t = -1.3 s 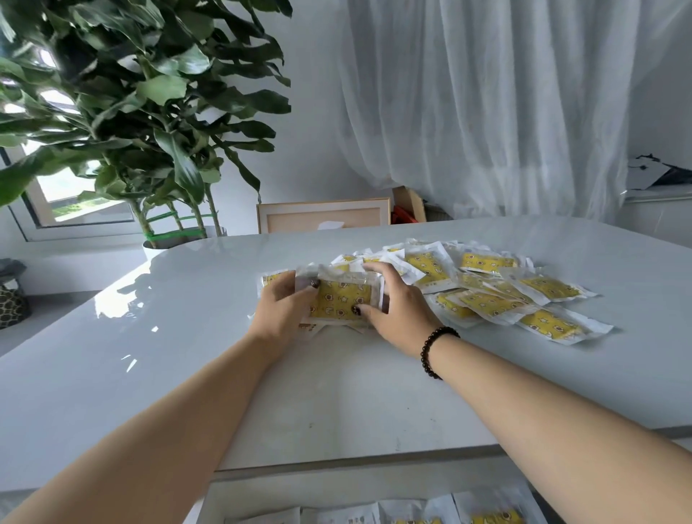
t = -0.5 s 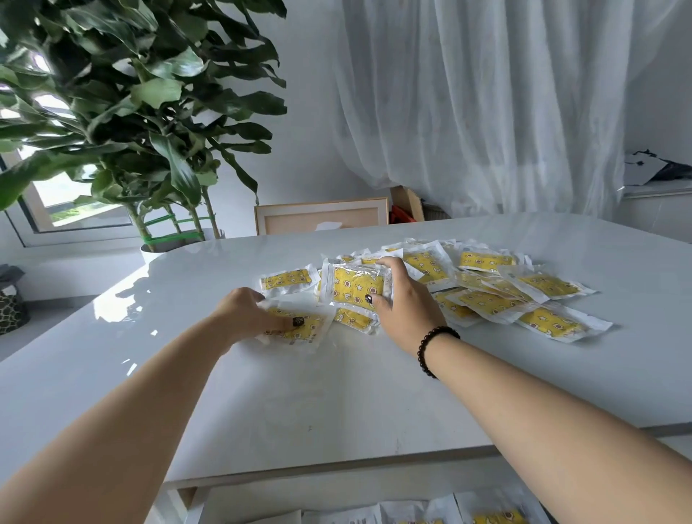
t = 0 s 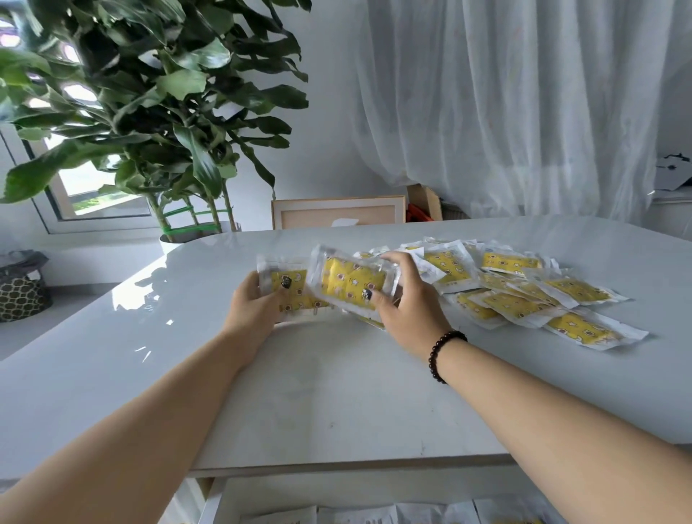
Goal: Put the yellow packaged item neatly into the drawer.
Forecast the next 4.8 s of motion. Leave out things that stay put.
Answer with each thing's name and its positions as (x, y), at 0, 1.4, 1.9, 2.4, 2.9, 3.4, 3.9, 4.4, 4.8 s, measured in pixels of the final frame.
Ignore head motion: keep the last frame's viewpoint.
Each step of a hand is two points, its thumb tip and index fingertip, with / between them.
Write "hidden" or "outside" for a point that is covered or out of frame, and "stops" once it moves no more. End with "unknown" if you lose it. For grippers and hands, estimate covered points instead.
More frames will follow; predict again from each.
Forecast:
stack of yellow packets: (353, 282) (317, 293) (325, 299) (323, 314) (341, 319) (346, 307) (346, 294) (323, 285) (322, 287)
yellow packet in clear wrapper: hidden hidden hidden hidden hidden hidden (399, 265) (385, 281) (391, 262)
left hand: (285, 289)/(289, 276) (301, 291)/(276, 244) (309, 293)/(287, 227) (322, 298)/(331, 291) (341, 310)/(329, 310) (331, 311)/(332, 301) (322, 297)/(319, 302) (299, 286)/(293, 287) (299, 289)/(295, 285)
right hand: (374, 290)/(378, 258) (366, 312)/(394, 268) (386, 279)/(399, 265) (372, 295)/(383, 281) (376, 283)/(384, 263) (363, 291)/(370, 275) (359, 291)/(381, 290) (359, 303)/(407, 260) (395, 283)/(422, 239)

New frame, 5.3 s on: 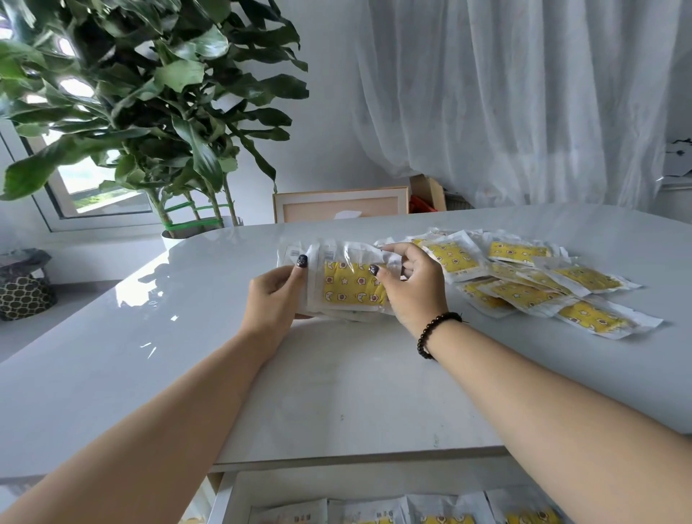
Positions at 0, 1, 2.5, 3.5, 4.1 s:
stack of yellow packets: (308, 281) (364, 323) (417, 422) (471, 510) outside
yellow packet in clear wrapper: (353, 282) hidden (631, 447) outside outside
left hand: (309, 265)/(319, 278) (350, 333)/(348, 321) (382, 449)/(387, 409) (454, 505)/(453, 493) outside
right hand: (379, 267)/(380, 250) (387, 310)/(394, 304) (565, 403)/(540, 371) outside outside

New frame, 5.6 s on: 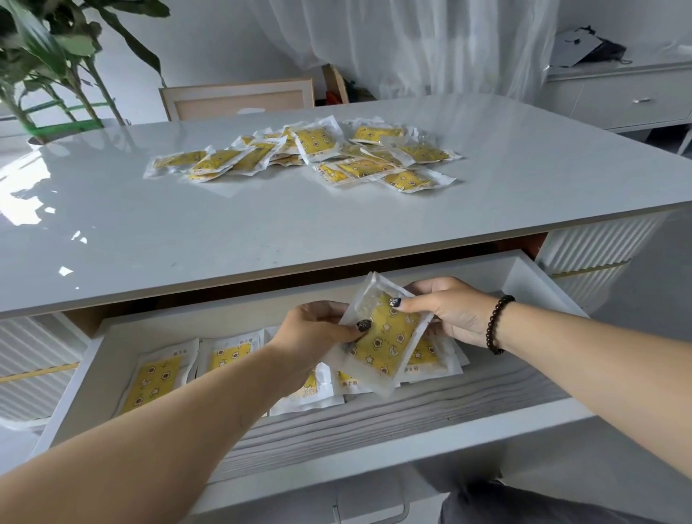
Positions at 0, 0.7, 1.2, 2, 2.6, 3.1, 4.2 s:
stack of yellow packets: (384, 335) (389, 366) (473, 318) (468, 340) (458, 334) stops
stack of yellow packets: (411, 180) (411, 180) (411, 180) (411, 180) (402, 180) (395, 179) (302, 215)
left hand: (362, 337)/(362, 322) (363, 336)/(365, 331) (357, 354)/(369, 337) (346, 331)/(365, 324) (233, 212)/(240, 201) (261, 202)/(220, 187) (267, 197)/(247, 165)
right hand: (394, 311)/(389, 306) (392, 339)/(382, 325) (494, 302)/(500, 311) (455, 297)/(474, 314) (390, 182)/(402, 161) (381, 184)/(398, 165) (294, 210)/(313, 167)

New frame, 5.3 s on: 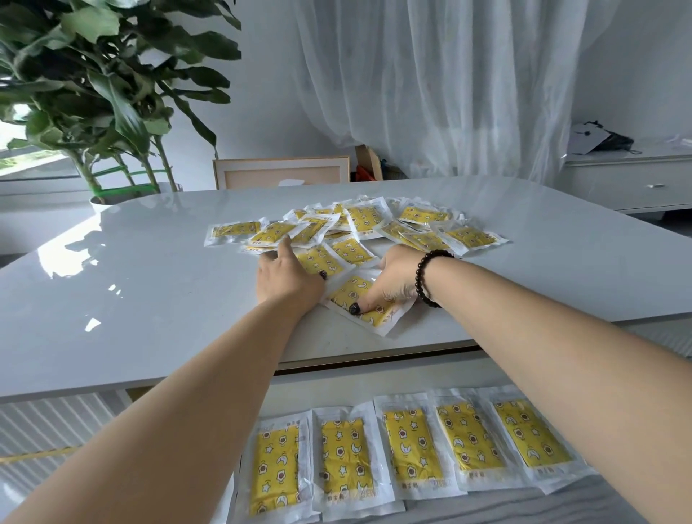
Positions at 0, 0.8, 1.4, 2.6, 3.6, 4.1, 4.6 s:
stack of yellow packets: (365, 301) (364, 262) (353, 263) (284, 237) (288, 236) (289, 236) (281, 235)
stack of yellow packets: (353, 251) (353, 251) (353, 251) (353, 251) (332, 250) (341, 250) (337, 239)
left hand: (317, 274)/(285, 234) (287, 244)/(276, 226) (305, 241)/(318, 243) (280, 240)/(277, 237) (281, 235)/(277, 234) (284, 236)/(279, 234) (271, 239)/(266, 230)
right hand: (347, 309)/(377, 271) (366, 271)/(368, 249) (363, 275)/(376, 254) (347, 251)/(351, 254) (352, 251)/(368, 245) (335, 272)/(371, 253) (357, 253)/(361, 235)

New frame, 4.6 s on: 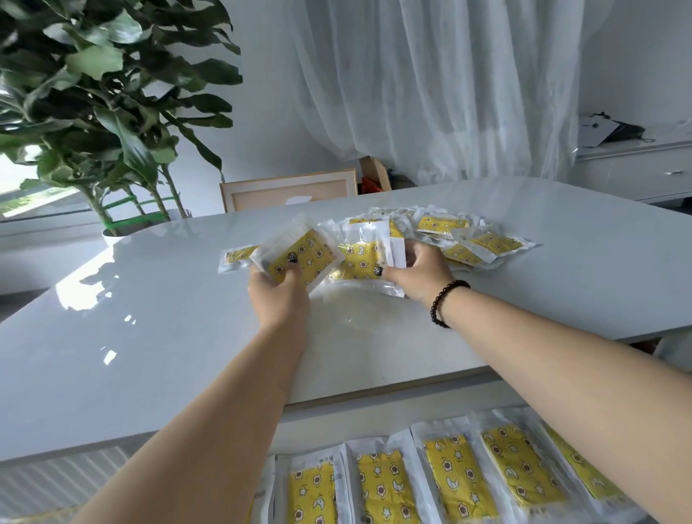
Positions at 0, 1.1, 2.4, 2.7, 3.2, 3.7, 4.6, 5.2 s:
stack of yellow packets: (299, 258) (307, 250) (297, 334) (316, 331) (285, 360) (252, 374) (314, 456) (314, 498)
stack of yellow packets: (362, 259) (396, 279) (389, 321) (361, 326) (416, 382) (393, 337) (636, 438) (638, 438)
left hand: (290, 263)/(283, 253) (295, 253)/(299, 244) (296, 332)/(300, 296) (301, 330)/(305, 306) (275, 367)/(272, 335) (236, 372)/(237, 347) (321, 457)/(320, 426) (327, 493)/(318, 483)
right hand: (380, 270)/(382, 251) (407, 285)/(394, 255) (391, 320)/(385, 303) (389, 320)/(376, 320) (421, 373)/(418, 367) (413, 334)/(411, 325) (624, 424)/(637, 422) (642, 426)/(636, 421)

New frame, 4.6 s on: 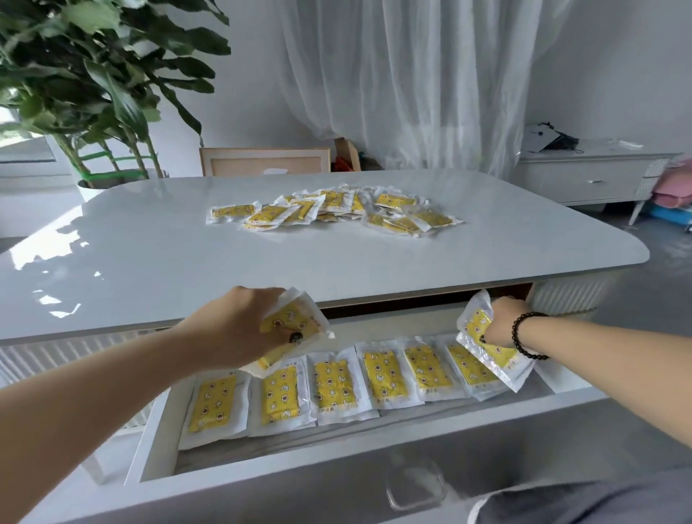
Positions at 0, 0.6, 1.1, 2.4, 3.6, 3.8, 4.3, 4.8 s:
stack of yellow packets: (287, 330) (284, 363) (275, 372) (228, 332) (235, 350) (231, 345) (234, 380) (247, 396)
stack of yellow packets: (492, 339) (501, 349) hidden (497, 353) stops
left hand: (292, 329)/(292, 314) (293, 363)/(287, 355) (289, 370)/(282, 361) (228, 316)/(223, 320) (203, 358)/(203, 356) (209, 361)/(206, 359) (219, 406)/(220, 397) (237, 416)/(225, 390)
right hand: (490, 336)/(496, 332) (507, 343)/(504, 341) (494, 363)/(484, 348) (243, 334)/(252, 319) (246, 342)/(259, 328) (243, 340)/(249, 335) (217, 379)/(263, 360) (268, 385)/(275, 377)

